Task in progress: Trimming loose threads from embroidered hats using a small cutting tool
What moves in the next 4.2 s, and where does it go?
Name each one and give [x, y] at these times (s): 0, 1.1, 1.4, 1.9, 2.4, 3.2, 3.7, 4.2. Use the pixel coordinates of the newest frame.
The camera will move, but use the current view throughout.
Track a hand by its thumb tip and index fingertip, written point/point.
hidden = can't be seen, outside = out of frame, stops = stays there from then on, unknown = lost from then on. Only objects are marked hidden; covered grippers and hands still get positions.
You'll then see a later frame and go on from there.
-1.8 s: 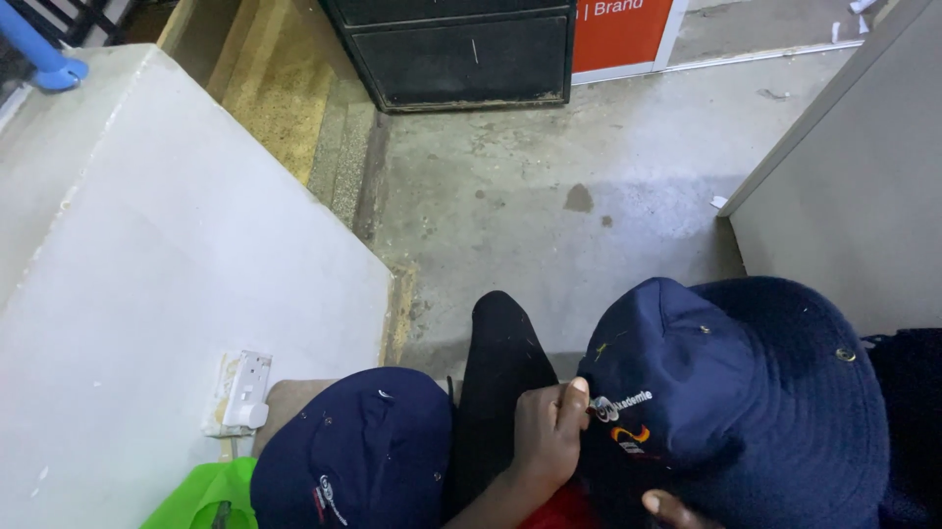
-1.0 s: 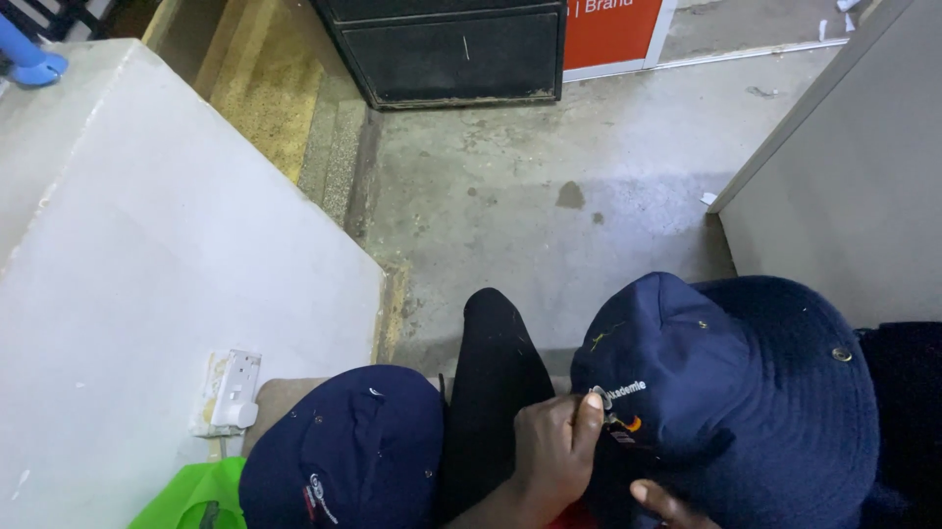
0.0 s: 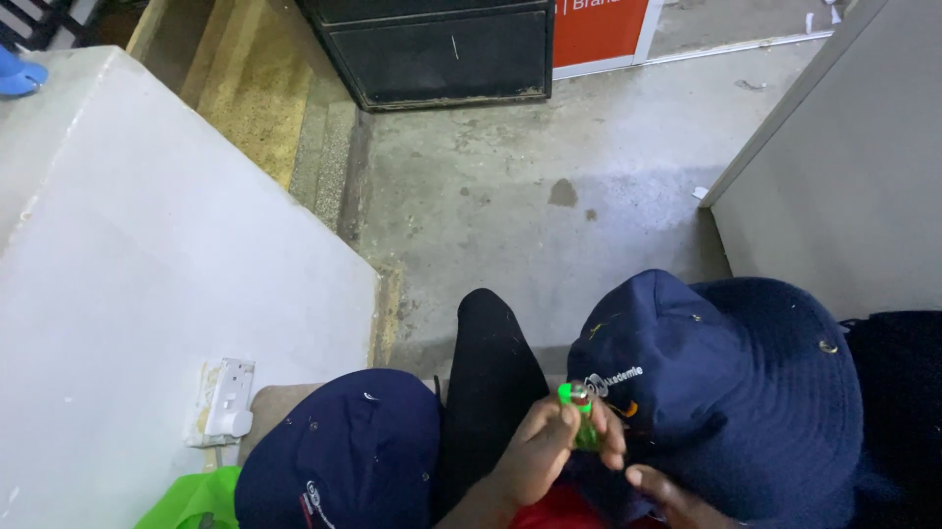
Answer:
navy embroidered bucket hat: [706, 394] [692, 405] [699, 405] [691, 391] [683, 378] [762, 390] [765, 423] [762, 413]
green lighter: [580, 416] [598, 433] [603, 437] [618, 433] [602, 441] [671, 412] [670, 481] [575, 373]
left hand: [578, 414]/[603, 441] [599, 421]/[600, 450] [596, 422]/[597, 459] [603, 422]/[602, 459] [580, 442]/[617, 466] [688, 455]/[677, 386] [650, 508]/[668, 472] [558, 375]/[564, 367]
right hand: [640, 499]/[624, 462] [639, 505]/[632, 493] [642, 501]/[624, 470] unknown

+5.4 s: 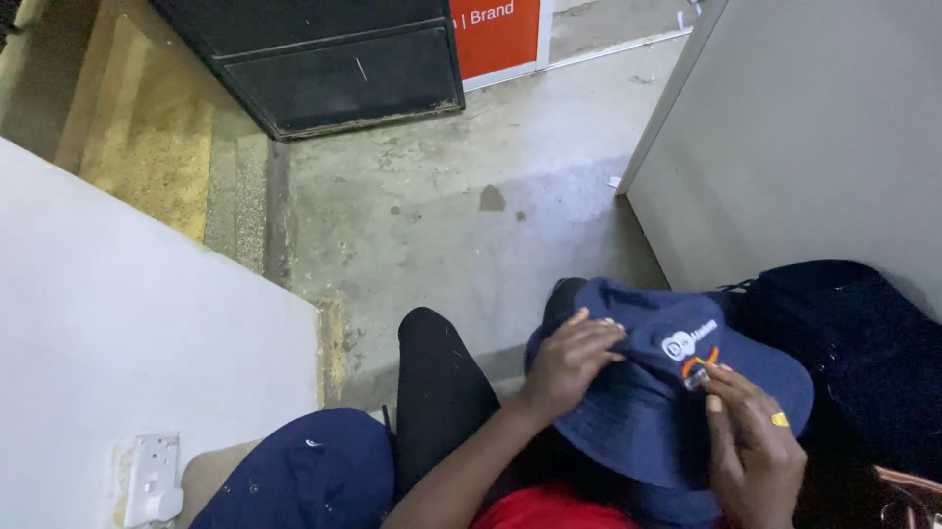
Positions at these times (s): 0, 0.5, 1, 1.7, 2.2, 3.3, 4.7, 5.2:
navy embroidered bucket hat: [665, 375] [521, 395] [548, 404] [554, 400] [547, 394] [555, 374] [542, 373] [539, 368]
purple thread snips: [468, 498] [468, 498] [468, 498] [468, 498] [468, 498] [468, 498] [514, 436] [517, 438]
left hand: [614, 361]/[622, 337] [497, 361]/[498, 351] [567, 516]/[585, 497] [505, 383]/[509, 336] [495, 296]/[498, 279] [498, 413]/[499, 414] [521, 447]/[511, 405] [522, 440]/[519, 411]
right hand: [707, 405]/[703, 392] [586, 428]/[559, 372] [594, 357]/[583, 342] [590, 367]/[578, 371] [579, 397]/[562, 392] [611, 392]/[598, 380] [597, 425]/[584, 407] [586, 441]/[570, 409]

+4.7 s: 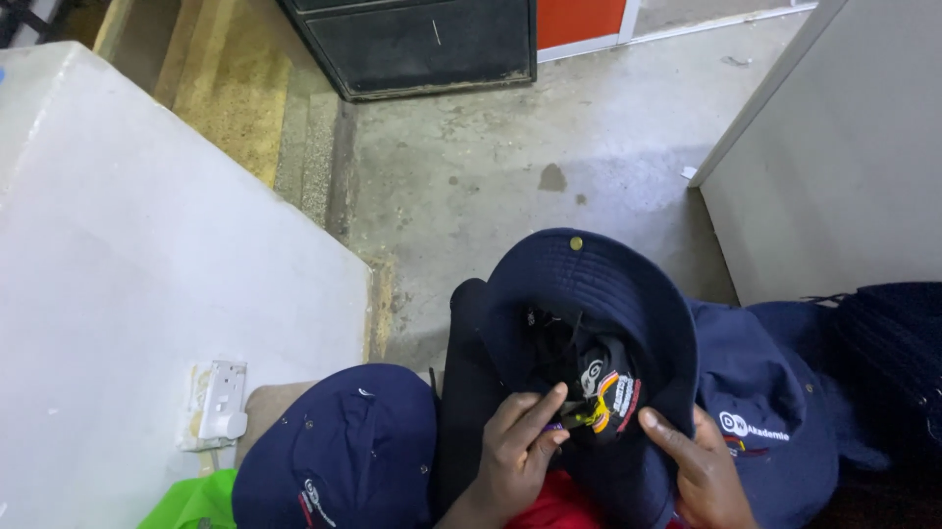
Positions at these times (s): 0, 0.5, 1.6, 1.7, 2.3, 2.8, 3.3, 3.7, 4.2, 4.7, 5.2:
navy embroidered bucket hat: [592, 360] [564, 368] [611, 387] [617, 386] [618, 381] [635, 376] [616, 386] [640, 369] [666, 372] [666, 389] [667, 406]
purple thread snips: [568, 419] [571, 422] [585, 408] [585, 405] [589, 395] [547, 454] [560, 419] [578, 418] [602, 417] [600, 421] [542, 425]
left hand: [572, 431]/[564, 388] [573, 424]/[574, 395] [600, 413]/[584, 371] [597, 408]/[585, 371] [593, 399]/[582, 368] [573, 447]/[597, 455] [609, 417]/[613, 408] [563, 398]/[550, 336] [595, 424]/[597, 381] [590, 426]/[595, 386] [581, 423]/[576, 392]
right hand: [648, 419]/[633, 399] [634, 434]/[619, 400] [638, 416]/[623, 382] [636, 418]/[625, 384] [641, 414]/[626, 382] [642, 407]/[630, 375] [625, 416]/[619, 389] [626, 411]/[619, 383] [629, 414]/[624, 388] [628, 414]/[622, 388] [616, 425]/[625, 390]

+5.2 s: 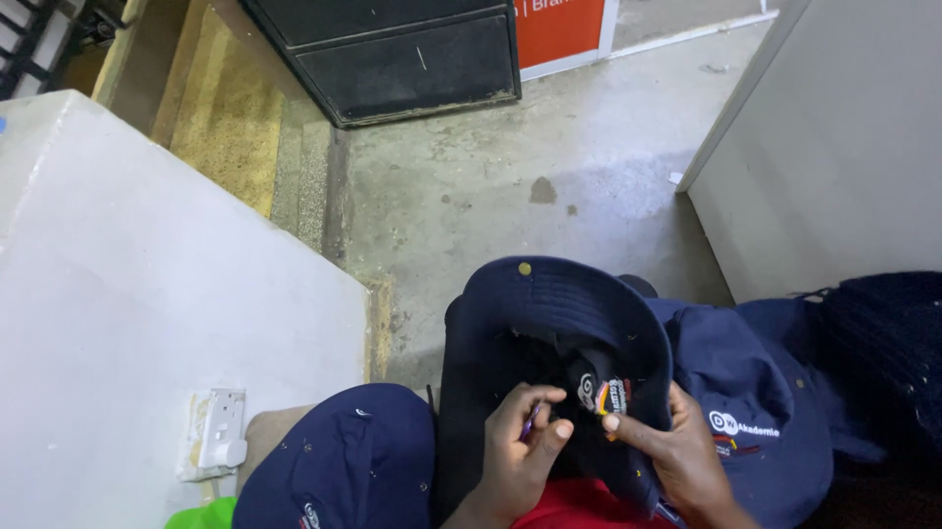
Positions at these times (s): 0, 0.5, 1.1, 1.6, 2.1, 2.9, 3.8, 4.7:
navy embroidered bucket hat: [562, 375] [578, 355] [685, 361] [694, 399] [774, 401] stops
navy embroidered bucket hat: [339, 460] [339, 460] [339, 460] [339, 460] outside [515, 385] [583, 387] [622, 375]
purple thread snips: [530, 426] hidden hidden [626, 459] [564, 443] [452, 415] hidden [565, 409]
left hand: [571, 424]/[566, 394] [448, 484]/[447, 478] [602, 445]/[603, 391] [605, 451]/[617, 449] [393, 445]/[395, 438] [479, 406]/[483, 407] [564, 409]/[539, 350] [553, 433]/[552, 393]
right hand: [610, 426]/[618, 391] [602, 423]/[602, 429] [640, 355]/[631, 348] [749, 495]/[722, 425] [625, 487]/[606, 456] outside/[543, 487] unknown

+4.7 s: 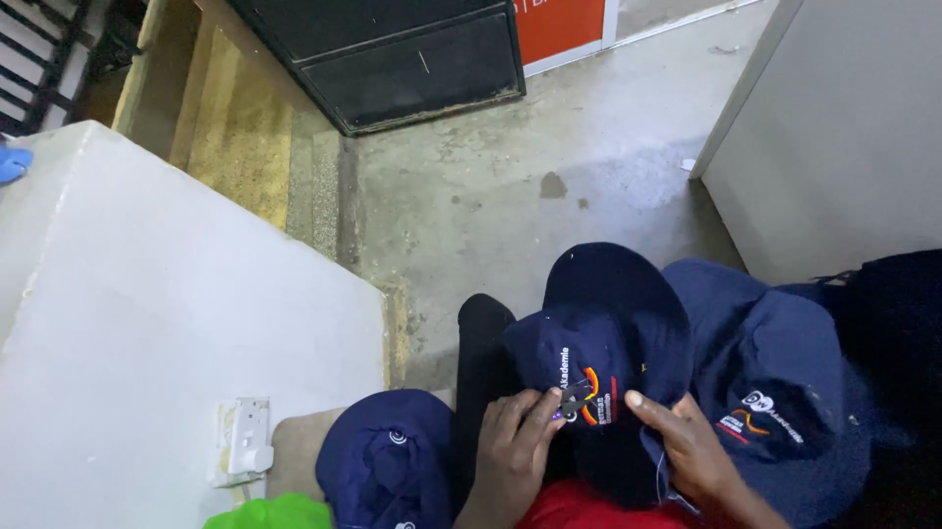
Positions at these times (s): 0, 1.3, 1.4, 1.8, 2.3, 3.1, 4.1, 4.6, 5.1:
left hand: [559, 425]/[556, 386] [571, 415]/[563, 393] [571, 411]/[562, 392] [570, 404]/[566, 406] [578, 422]/[571, 394] [571, 415]/[562, 389] [578, 420]/[573, 393] [579, 419]/[578, 395] [569, 407]/[564, 395]
right hand: [634, 400]/[618, 369] [632, 416]/[619, 371] [631, 416]/[615, 376] [632, 418]/[624, 375] [649, 407]/[635, 411] [651, 410]/[622, 395] [647, 409]/[625, 378] [646, 410]/[623, 389] [653, 411]/[631, 376]

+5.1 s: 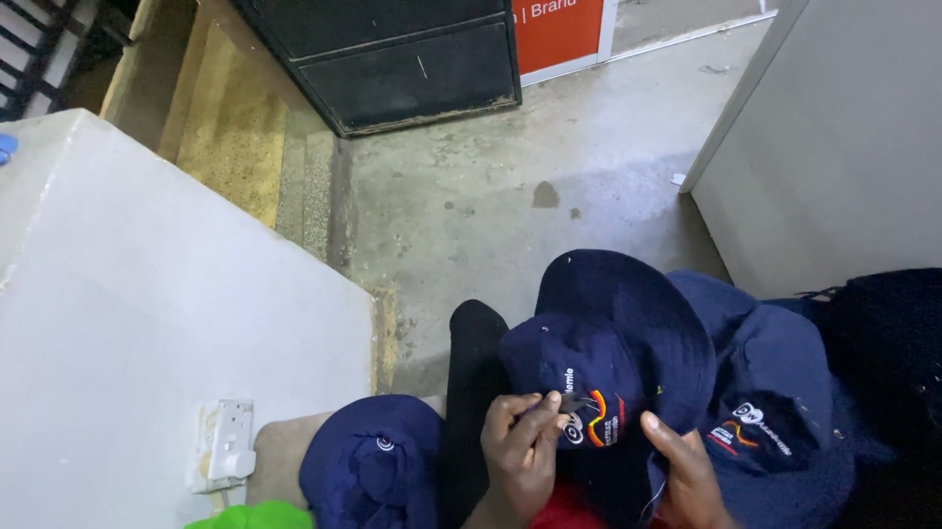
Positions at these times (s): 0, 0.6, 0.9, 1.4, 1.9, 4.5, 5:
purple thread snips: [568, 404] [572, 405] [577, 411] [578, 411] [577, 410] [548, 426] [550, 425]
left hand: [565, 414]/[559, 402] [566, 417]/[561, 401] [571, 425]/[567, 407] [570, 424]/[568, 405] [572, 419]/[568, 402] [545, 435]/[543, 413] [546, 438]/[543, 409]

